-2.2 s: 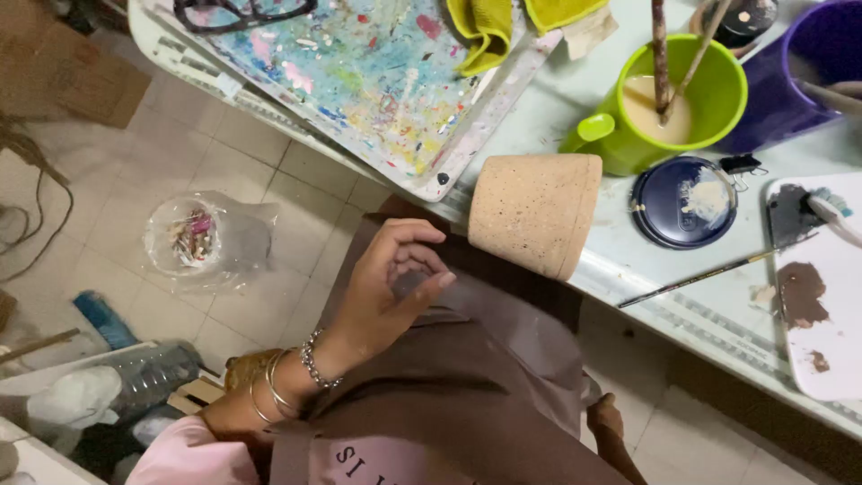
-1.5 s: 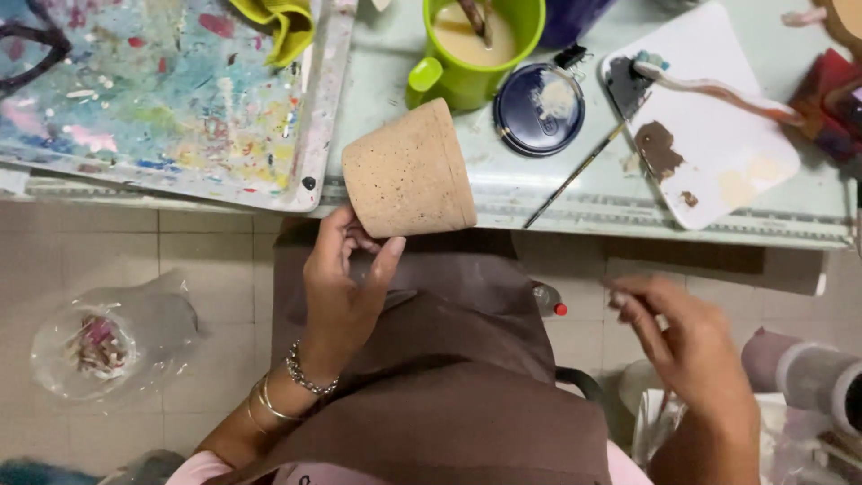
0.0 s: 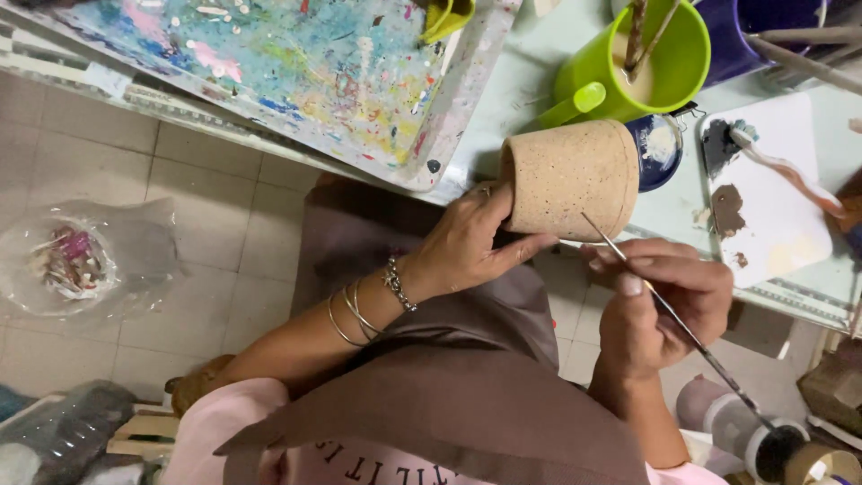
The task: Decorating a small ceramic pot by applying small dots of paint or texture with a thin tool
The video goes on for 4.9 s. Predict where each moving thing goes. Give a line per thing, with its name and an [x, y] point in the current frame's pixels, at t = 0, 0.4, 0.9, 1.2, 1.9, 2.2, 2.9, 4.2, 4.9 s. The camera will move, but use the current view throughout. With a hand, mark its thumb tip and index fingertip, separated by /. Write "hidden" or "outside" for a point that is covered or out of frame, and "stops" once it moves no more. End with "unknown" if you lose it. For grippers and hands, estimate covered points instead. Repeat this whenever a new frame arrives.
speckled beige ceramic pot: [571, 181] [557, 168] [543, 172] [542, 167] [562, 133] [599, 137] [590, 145] stops
thin black-handled paintbrush: [677, 321] [695, 288] [702, 176] [686, 118] [769, 160] [731, 267] [696, 285] [678, 277] [684, 269]
lime green plastic mug: [638, 65] [638, 65] [638, 65] [630, 43] outside stops
left hand: [548, 242]/[529, 192] [535, 233]/[500, 203] [515, 229]/[498, 165] [516, 220]/[489, 177] [534, 202]/[500, 161] [577, 206]/[543, 170] [563, 218]/[540, 183] [563, 212]/[529, 192] [564, 215]/[529, 190]
right hand: [629, 275]/[629, 266] [616, 242]/[614, 250] [676, 125]/[708, 107] [627, 81]/[690, 46] [774, 84]/[751, 79] [684, 216]/[691, 216] [623, 216]/[647, 234] [603, 204]/[621, 225] [619, 201]/[654, 221]

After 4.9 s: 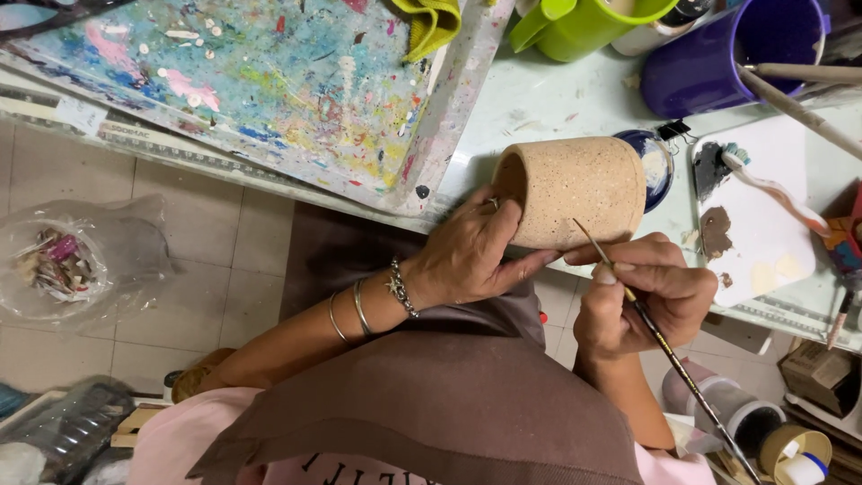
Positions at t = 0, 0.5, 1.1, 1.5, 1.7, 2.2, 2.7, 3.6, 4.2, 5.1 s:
thin black-handled paintbrush: [663, 345] [659, 342] [659, 344] [648, 351] [643, 350] [633, 346] [632, 345] [744, 363] [747, 325] [750, 327]
left hand: [550, 257]/[517, 231] [551, 256]/[518, 231] [550, 258]/[520, 228] [549, 259]/[516, 233] [547, 260]/[517, 236] [546, 259]/[515, 234] [543, 258]/[518, 231] [548, 258]/[511, 214] [547, 253]/[518, 203] [553, 255]/[516, 220]
right hand: [603, 261]/[637, 280] [612, 260]/[630, 286] [606, 259]/[625, 280] [593, 265]/[619, 289] [579, 268]/[604, 286] [588, 273]/[607, 292] [584, 263]/[601, 286] [739, 297]/[736, 306] [732, 261]/[737, 269] [743, 276]/[745, 279]

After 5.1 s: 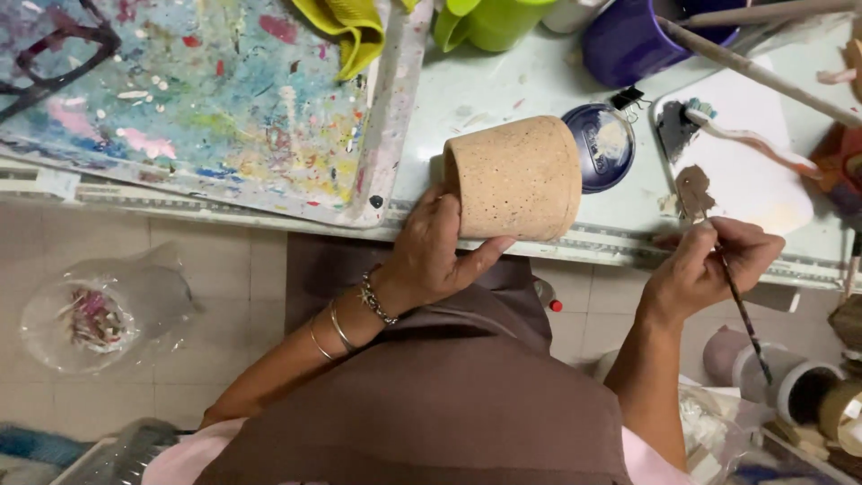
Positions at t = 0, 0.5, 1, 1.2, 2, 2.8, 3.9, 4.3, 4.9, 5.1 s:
thin black-handled paintbrush: [731, 286] [643, 344] [605, 333] [601, 330] [597, 330] [596, 332] [609, 333] stops
right hand: [716, 233]/[718, 237] [596, 293]/[621, 296] [540, 259]/[563, 270] [536, 256]/[558, 271] [530, 256]/[552, 269] [531, 254]/[550, 273] [552, 252]/[572, 272] stops

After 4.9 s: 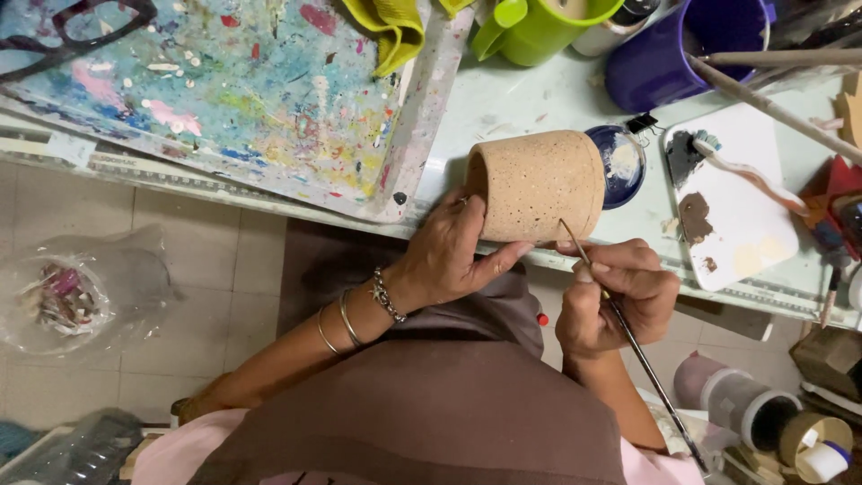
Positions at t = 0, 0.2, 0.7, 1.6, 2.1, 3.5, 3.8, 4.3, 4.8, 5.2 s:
thin black-handled paintbrush: [633, 344] [634, 345] [603, 346] [590, 338] [611, 340] [630, 337] [634, 340] [645, 342] stops
right hand: [582, 262]/[599, 280] [581, 264]/[600, 280] [550, 266]/[569, 282] [537, 265]/[552, 279] [553, 262]/[572, 277] [582, 258]/[599, 275] [587, 263]/[601, 280] [598, 258]/[609, 275] [598, 254]/[613, 274] [597, 261]/[610, 280]

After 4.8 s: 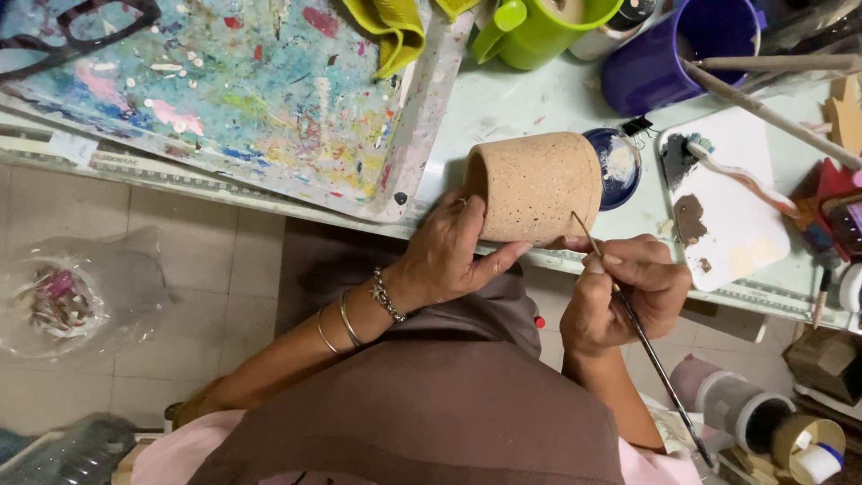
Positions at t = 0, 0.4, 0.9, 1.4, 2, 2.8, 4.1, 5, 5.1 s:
thin black-handled paintbrush: [642, 337] [643, 342] [644, 340] [648, 338] [646, 336] [636, 344] [623, 345] [624, 339] [625, 338]
right hand: [596, 252]/[611, 272] [595, 259]/[608, 278] [593, 254]/[607, 276] [603, 252]/[615, 270] [603, 251]/[614, 269] [587, 260]/[602, 279] [573, 264]/[590, 281] [579, 256]/[594, 275] [578, 256]/[593, 275]

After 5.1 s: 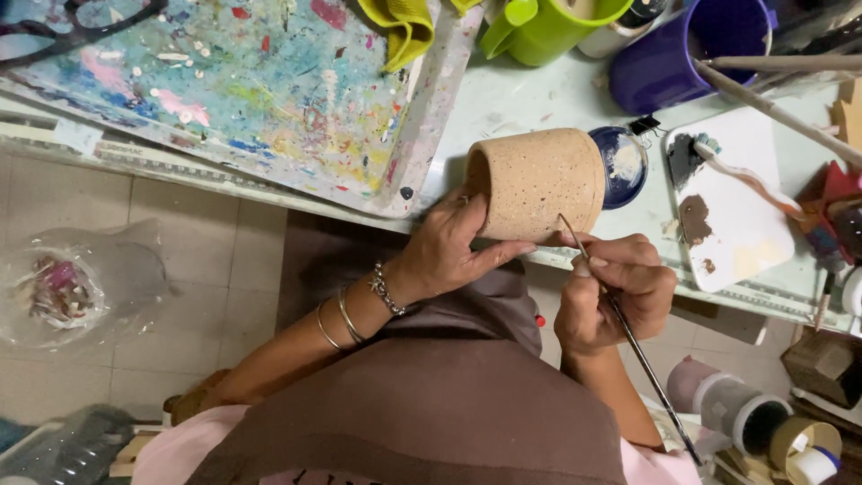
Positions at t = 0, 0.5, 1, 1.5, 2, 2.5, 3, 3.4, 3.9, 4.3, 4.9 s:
speckled beige ceramic pot: [536, 185] [535, 185] [534, 186] [534, 186] [532, 187] [519, 192] [534, 187] stops
thin black-handled paintbrush: [630, 337] [630, 336] [629, 337] [631, 338] [627, 306] [615, 299] [641, 346] [640, 341] [639, 341] [640, 339] [631, 343]
left hand: [526, 245]/[502, 212] [525, 242]/[498, 215] [524, 242]/[499, 212] [526, 241]/[499, 211] [520, 255]/[478, 229] [511, 257]/[466, 236] [530, 248]/[482, 223] [527, 246]/[488, 221] stops
right hand: [584, 255]/[598, 274] [584, 252]/[598, 272] [583, 254]/[596, 272] [583, 253]/[597, 272] [606, 261]/[623, 268] [604, 279]/[627, 276] [591, 261]/[612, 280] [592, 252]/[608, 276] [594, 252]/[607, 272] [595, 251]/[610, 273] [581, 255]/[598, 276]

